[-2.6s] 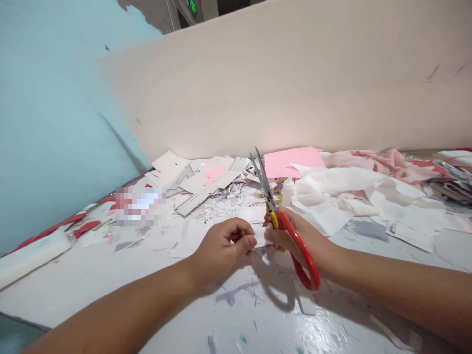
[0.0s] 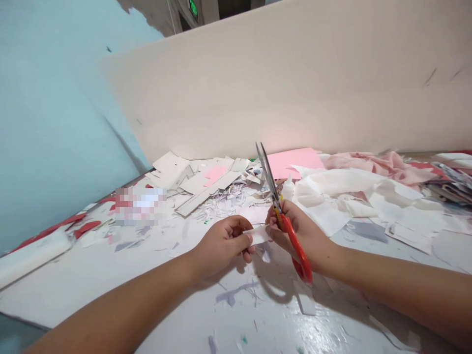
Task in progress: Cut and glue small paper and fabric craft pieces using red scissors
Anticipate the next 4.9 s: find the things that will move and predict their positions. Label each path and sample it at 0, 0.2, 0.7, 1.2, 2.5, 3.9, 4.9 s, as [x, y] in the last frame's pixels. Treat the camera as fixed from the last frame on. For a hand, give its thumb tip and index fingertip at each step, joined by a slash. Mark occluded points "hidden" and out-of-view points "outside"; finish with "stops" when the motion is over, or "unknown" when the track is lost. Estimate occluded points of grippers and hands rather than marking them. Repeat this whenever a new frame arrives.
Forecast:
red and yellow scissors: [280, 211] [284, 208] [280, 212] [279, 212] [279, 210] [286, 207] [289, 204]

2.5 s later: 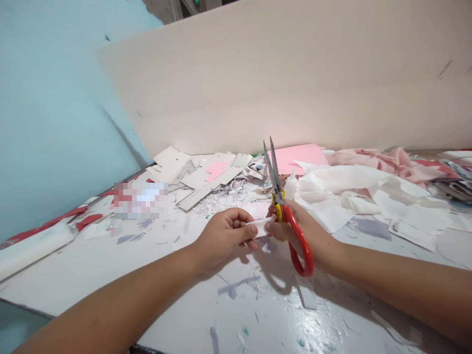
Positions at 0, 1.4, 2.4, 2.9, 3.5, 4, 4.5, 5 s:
red and yellow scissors: [282, 205] [290, 202] [293, 199] [289, 199] [275, 214] [285, 215] [281, 223] [283, 226]
small white fabric piece: [260, 227] [260, 225] [260, 226] [260, 227] [256, 241] [235, 217] [230, 214] [232, 219]
left hand: [261, 226]/[253, 227] [254, 227]/[251, 222] [250, 225]/[253, 229] [251, 232]/[256, 222] [263, 238]/[262, 237] [240, 204]/[237, 209] [233, 204]/[230, 204] [235, 209]/[232, 208]
right hand: [267, 225]/[275, 215] [269, 224]/[273, 214] [269, 223]/[274, 223] [271, 223]/[275, 217] [263, 238]/[269, 223] [278, 242]/[290, 219] [276, 245]/[288, 230] [274, 246]/[289, 235]

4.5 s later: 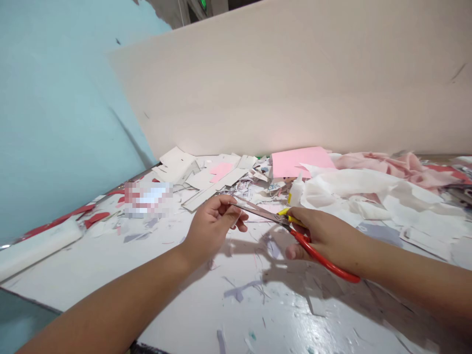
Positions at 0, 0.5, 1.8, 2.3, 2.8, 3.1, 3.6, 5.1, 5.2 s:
red and yellow scissors: [289, 226] [291, 229] [289, 230] [287, 231] [289, 213] [291, 209] [288, 215] [284, 210] [282, 212]
small white fabric piece: [237, 216] [240, 221] [240, 217] [241, 215] [252, 232] [264, 242] [265, 243] [270, 251] [270, 251]
left hand: [241, 206]/[238, 206] [243, 211]/[240, 210] [250, 213]/[237, 213] [250, 212]/[225, 211] [259, 220]/[235, 217] [269, 228]/[253, 228] [262, 227]/[258, 229] [268, 236]/[262, 239] [269, 235]/[263, 238]
right hand: [284, 249]/[296, 234] [282, 249]/[297, 239] [277, 246]/[297, 243] [279, 244]/[299, 248] [275, 227]/[289, 235] [266, 235]/[286, 232] [269, 237]/[282, 231] [269, 237]/[281, 229] [268, 244]/[279, 231]

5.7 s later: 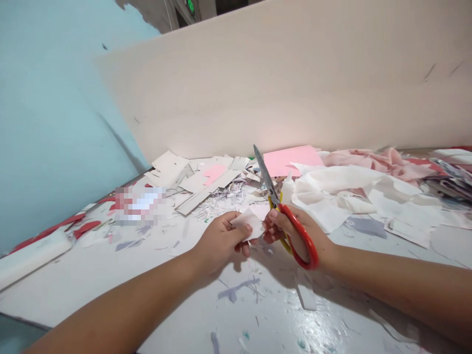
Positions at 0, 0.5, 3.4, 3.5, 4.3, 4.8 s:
red and yellow scissors: [279, 205] [270, 205] hidden [288, 212] [286, 210] [286, 208]
small white fabric piece: [249, 224] [230, 209] [254, 177] stops
left hand: [254, 224]/[251, 228] [236, 210]/[231, 213] [250, 178]/[240, 182] stops
right hand: [266, 210]/[272, 223] [264, 233]/[267, 219] unknown

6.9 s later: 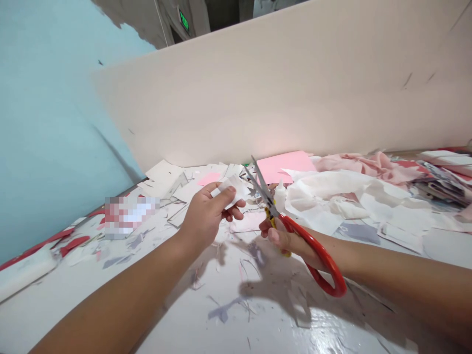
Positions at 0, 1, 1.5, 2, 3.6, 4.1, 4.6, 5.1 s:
red and yellow scissors: [280, 218] [273, 225] stops
small white fabric piece: [233, 192] [235, 194] [233, 194] [232, 193] [236, 204] stops
left hand: [237, 186]/[234, 193] [242, 189]/[241, 199] [240, 189]/[238, 197] [237, 188]/[227, 189] [243, 192]/[233, 197] stops
right hand: [265, 234]/[276, 242] [267, 229]/[286, 251] [265, 226]/[286, 251] [263, 225]/[286, 254] [280, 227]/[275, 252] [273, 228]/[270, 254] [270, 225]/[284, 251] [258, 230]/[284, 251]

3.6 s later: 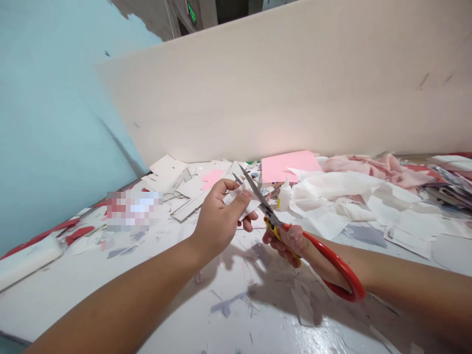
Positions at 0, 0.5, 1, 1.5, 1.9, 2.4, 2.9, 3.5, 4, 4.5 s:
red and yellow scissors: [280, 225] [280, 226] [280, 224] [280, 224] [281, 222] [291, 205] [289, 212] [295, 207] [290, 213] [289, 218]
small white fabric piece: [243, 201] [245, 205] [246, 203] [243, 202] [243, 199] [270, 242] [265, 227] [257, 214] [269, 233] [268, 234]
left hand: [252, 188]/[240, 193] [253, 191]/[244, 196] [254, 191]/[239, 194] [251, 190]/[236, 191] [249, 189]/[234, 191] [287, 246]/[268, 223] [264, 216]/[259, 217] [254, 213]/[251, 217] [267, 220]/[259, 228] [268, 222]/[257, 229]
right hand: [290, 225]/[281, 250] [282, 225]/[277, 251] [278, 222]/[290, 249] [266, 227]/[291, 250] [268, 228]/[293, 252] [272, 228]/[279, 236] [272, 233]/[282, 231] [285, 215]/[282, 235] [278, 235]/[282, 227] [272, 236]/[278, 230]

